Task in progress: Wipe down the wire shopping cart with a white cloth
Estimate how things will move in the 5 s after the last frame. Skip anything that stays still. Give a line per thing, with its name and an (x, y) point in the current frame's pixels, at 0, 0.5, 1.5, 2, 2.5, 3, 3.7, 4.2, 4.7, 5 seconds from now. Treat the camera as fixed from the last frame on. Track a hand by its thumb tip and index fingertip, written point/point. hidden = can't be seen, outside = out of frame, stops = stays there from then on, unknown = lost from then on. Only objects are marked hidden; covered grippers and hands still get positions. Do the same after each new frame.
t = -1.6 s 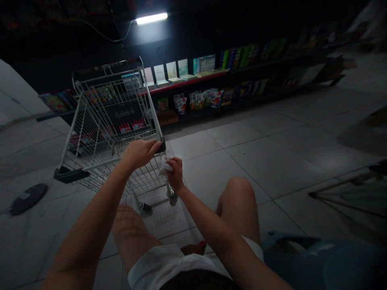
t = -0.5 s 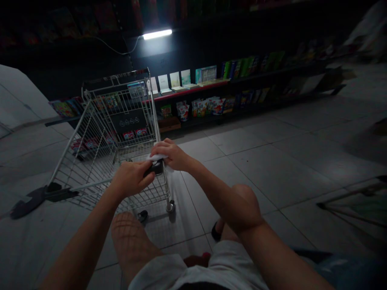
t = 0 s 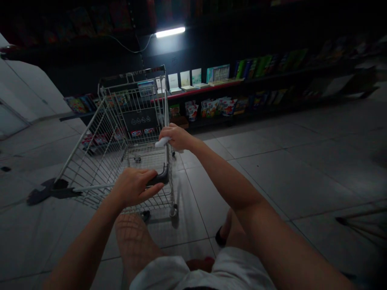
wire shopping cart: (126, 147) (135, 148) (178, 136) (189, 137) (190, 134) (190, 134) (187, 132) stops
white cloth: (163, 143) (160, 149) (166, 181) (171, 204) (168, 203) (176, 169) (162, 162) (166, 158) (170, 181) (172, 155)
left hand: (162, 184)/(151, 185) (144, 192)/(133, 196) (163, 163)/(153, 169) (160, 161)/(153, 170) (158, 160)/(151, 170) (157, 159)/(149, 169) (156, 156)/(151, 167) (155, 158)/(150, 168) (153, 156)/(147, 166) (173, 141)/(170, 151)
right hand: (169, 139)/(159, 142) (167, 148)/(157, 148) (164, 187)/(160, 187) (174, 202)/(167, 199) (171, 201)/(165, 199) (176, 173)/(171, 173) (167, 164)/(161, 159) (171, 165)/(163, 161) (174, 178)/(168, 176) (173, 159)/(169, 154)

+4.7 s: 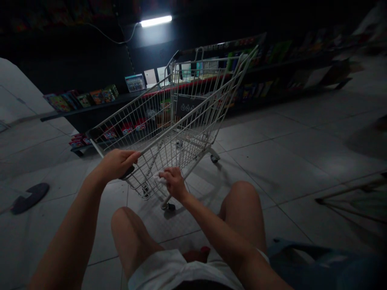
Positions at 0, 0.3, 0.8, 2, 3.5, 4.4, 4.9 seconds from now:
wire shopping cart: (172, 126) (172, 124) (174, 121) (169, 123) (165, 124) (163, 125) (157, 127)
white cloth: (161, 176) (162, 149) (162, 140) (168, 134) (177, 125) (178, 115) (184, 111)
left hand: (140, 152)/(135, 163) (159, 134)/(159, 146) (153, 129)/(152, 140) (150, 137)/(144, 146) (156, 134)/(149, 142) (152, 138)/(144, 146) (140, 144)/(132, 154)
right hand: (165, 173)/(159, 171) (163, 154)/(158, 149) (165, 149)/(157, 142) (172, 138)/(167, 132) (177, 130)/(172, 125) (178, 123)/(172, 116) (185, 114)/(177, 109)

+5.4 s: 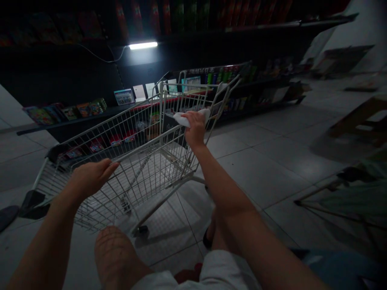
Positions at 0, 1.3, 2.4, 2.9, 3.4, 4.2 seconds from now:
wire shopping cart: (139, 149) (135, 152) (129, 156) (126, 161) (112, 162) (105, 161)
white cloth: (186, 118) (189, 144) (212, 102) (174, 187) (197, 106) (211, 96)
left hand: (119, 164)/(111, 173) (155, 141)/(148, 146) (146, 145)/(138, 154) (132, 153)/(124, 161) (104, 154)/(102, 168) (178, 118)/(171, 127)
right hand: (188, 124)/(179, 115) (186, 153)/(184, 141) (210, 113)/(210, 95) (171, 185)/(174, 176) (202, 116)/(196, 98) (208, 108)/(207, 85)

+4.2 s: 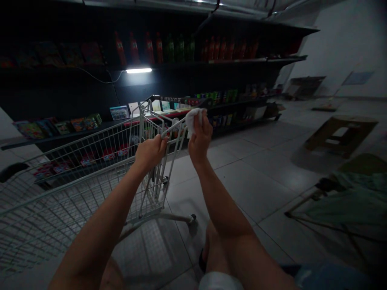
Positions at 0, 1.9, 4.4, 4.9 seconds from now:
wire shopping cart: (97, 177) (91, 182) hidden (115, 163)
white cloth: (193, 119) (179, 102) (146, 129) (150, 133)
left hand: (166, 137)/(161, 144) (146, 183)/(137, 173) unknown
right hand: (192, 128)/(189, 111) (178, 100)/(173, 101) (137, 135)/(126, 126) (148, 142)/(143, 129)

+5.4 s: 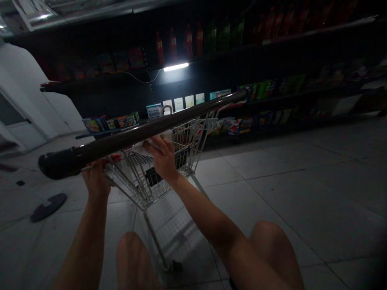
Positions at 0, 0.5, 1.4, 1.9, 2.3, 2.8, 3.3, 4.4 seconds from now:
wire shopping cart: (157, 157) (156, 157) (160, 155) (158, 157) (155, 158) (152, 162) (151, 161) (149, 163)
white cloth: (148, 145) (151, 163) (147, 183) (159, 188) (153, 189) (159, 146) (167, 181) (173, 161)
left hand: (98, 156)/(112, 161) (122, 182)/(113, 181) (157, 134)/(148, 132) (153, 135)/(147, 135) (144, 139)/(138, 140) (135, 142)/(136, 140) (134, 141)/(132, 140) (135, 142)/(132, 140)
right hand: (157, 153)/(146, 147) (152, 173)/(144, 166) (143, 191)/(138, 190) (159, 195)/(157, 195) (155, 193)/(152, 193) (160, 158)/(152, 155) (169, 183)/(164, 184) (172, 166)/(167, 164)

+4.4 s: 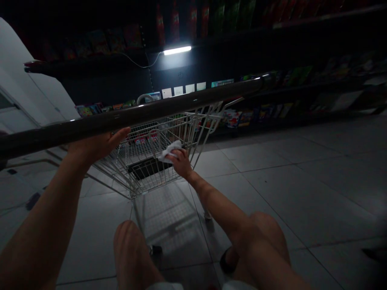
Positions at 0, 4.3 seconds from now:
wire shopping cart: (145, 153) (131, 161)
white cloth: (171, 151) (197, 173)
left hand: (129, 130)/(126, 127) (72, 152)/(64, 120)
right hand: (170, 157)/(165, 155) (202, 173)/(202, 163)

